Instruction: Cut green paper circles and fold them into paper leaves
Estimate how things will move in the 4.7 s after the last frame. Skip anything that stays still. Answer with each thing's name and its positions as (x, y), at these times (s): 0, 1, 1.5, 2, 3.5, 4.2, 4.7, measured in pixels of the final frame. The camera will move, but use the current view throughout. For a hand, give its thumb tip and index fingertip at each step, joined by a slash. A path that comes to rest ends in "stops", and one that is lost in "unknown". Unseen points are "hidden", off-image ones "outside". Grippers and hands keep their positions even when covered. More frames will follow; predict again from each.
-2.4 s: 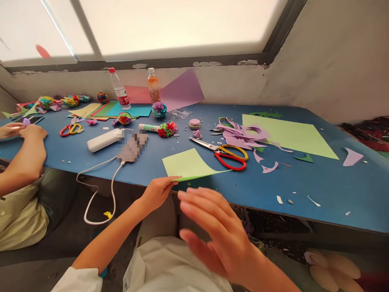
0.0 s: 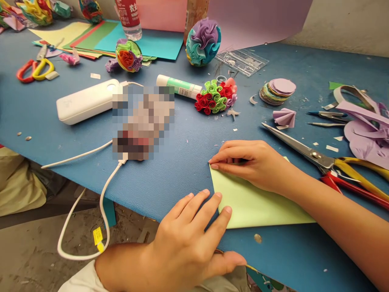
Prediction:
light green folded paper sheet: (252, 200) (260, 202) (262, 206) (267, 213) (274, 210) (248, 218) (267, 278)
left hand: (245, 257)/(230, 209) (229, 231)/(229, 209) (234, 219)/(222, 212) (235, 239)/(226, 219) (238, 243)/(227, 174) (229, 267)/(208, 226) (229, 291)/(223, 235)
right hand: (212, 163)/(210, 166) (214, 162)/(209, 166) (214, 165)/(209, 167) (239, 186)/(224, 176) (358, 250)/(319, 220) (258, 283)/(247, 236) outside

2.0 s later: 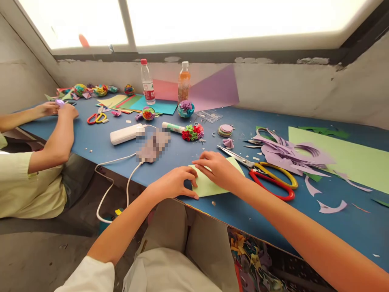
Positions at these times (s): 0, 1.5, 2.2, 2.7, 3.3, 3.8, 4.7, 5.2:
light green folded paper sheet: (213, 181) (218, 181) (205, 185) (207, 200) (203, 194) (202, 193) (208, 193) (205, 194)
left hand: (200, 196)/(196, 188) (200, 197)/(198, 168) (197, 210)/(188, 193) (193, 210)/(190, 185) (201, 201)/(198, 195) (203, 201)/(197, 192) (206, 186)/(207, 186) (202, 178)/(206, 186)
right hand: (199, 168)/(195, 167) (260, 201)/(251, 195) (212, 219)/(208, 198) (231, 211)/(231, 224) (220, 191)/(214, 189) (221, 198)/(212, 195) (222, 199)/(213, 200) (222, 199)/(214, 199)

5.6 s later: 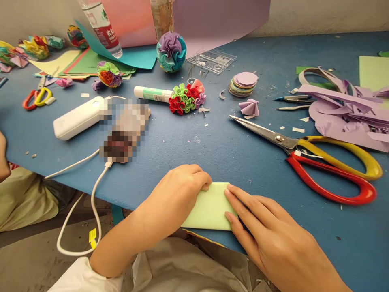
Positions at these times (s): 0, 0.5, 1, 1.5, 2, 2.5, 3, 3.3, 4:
light green folded paper sheet: (208, 208) (209, 208) (210, 208) (206, 210) (208, 200) (199, 179) (205, 181) (206, 174) (220, 209)
large scissors with red and yellow handles: (297, 148) (297, 148) (297, 148) (297, 148) (297, 148) (301, 149) (289, 157) (252, 149) (169, 151)
left hand: (204, 183)/(207, 190) (208, 223)/(212, 193) (205, 226)/(212, 194) (190, 242)/(216, 193) (183, 213)/(204, 184) (257, 249)/(226, 190) (237, 291)/(225, 215) (227, 208)/(222, 203) (241, 271)/(221, 224)
right hand: (236, 214)/(223, 208) (233, 214)/(222, 202) (212, 241)/(203, 222) (258, 245)/(236, 228) unknown

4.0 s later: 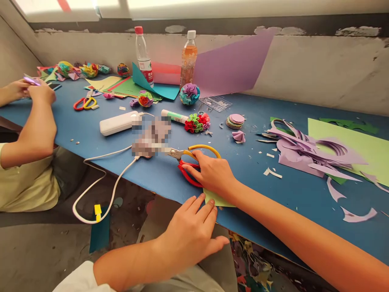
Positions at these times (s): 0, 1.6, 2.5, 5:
light green folded paper sheet: (218, 196) (226, 183) (220, 175) (232, 180)
large scissors with red and yellow handles: (184, 156) (265, 134) (231, 162) (243, 140)
left hand: (229, 236)/(218, 207) (210, 184)/(214, 181) (251, 219)/(235, 209) unknown
right hand: (184, 164)/(193, 152) (261, 137)/(261, 153) (227, 170)/(246, 165) (241, 145)/(249, 145)

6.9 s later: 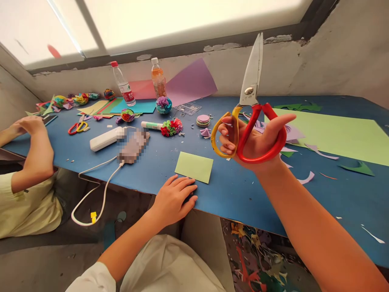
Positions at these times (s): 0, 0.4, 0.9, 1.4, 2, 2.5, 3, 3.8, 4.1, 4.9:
large scissors with red and yellow handles: (248, 109) (243, 114) (241, 115) (239, 117) (242, 119) (229, 126) (329, 101) (357, 126) (362, 121) (271, 121)
purple paper scrap: hidden hidden hidden hidden hidden hidden hidden hidden (271, 141) (225, 146)
left hand: (195, 197)/(198, 187) (195, 195)/(198, 188) (195, 195)/(198, 187) (209, 162)/(209, 157) (213, 159)/(211, 157) (206, 158)/(206, 159) (202, 132)/(197, 138) (256, 150)/(254, 153) (256, 143)/(254, 144) (213, 149)/(216, 149)
right hand: (289, 99)/(224, 122) (278, 112)/(225, 125) (289, 104)/(223, 128) (296, 108)/(222, 132) (303, 108)/(223, 137) (281, 119)/(215, 144) (298, 101)/(278, 114) (319, 121)/(311, 134) (322, 120)/(311, 127) (296, 115)/(249, 126)

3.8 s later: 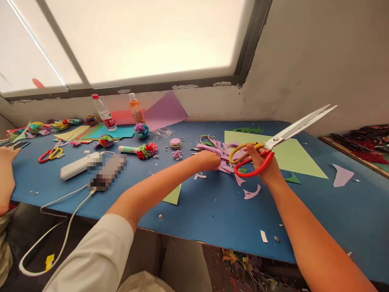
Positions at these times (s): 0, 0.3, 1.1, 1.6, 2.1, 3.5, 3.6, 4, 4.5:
large scissors with red and yellow handles: (265, 148) (261, 146) (201, 149) (207, 160) (204, 163) (237, 147) (236, 148) (228, 151) (226, 152)
purple paper scrap: hidden (218, 161) (181, 168) (183, 176) (187, 180) (180, 169) (177, 169) (174, 170) (173, 175)
left hand: (214, 168)/(214, 170) (208, 163)/(208, 164) (172, 170)/(177, 170) (175, 179)/(180, 178) (177, 184)/(178, 185) (174, 170)/(171, 170) stops
right hand: (243, 145)/(245, 154) (238, 146)/(241, 150) (208, 146)/(193, 151) (214, 155)/(193, 162) (206, 156)/(193, 169) (229, 136)/(219, 149) (237, 138)/(218, 151) (241, 148)/(211, 154) (237, 141)/(212, 154)

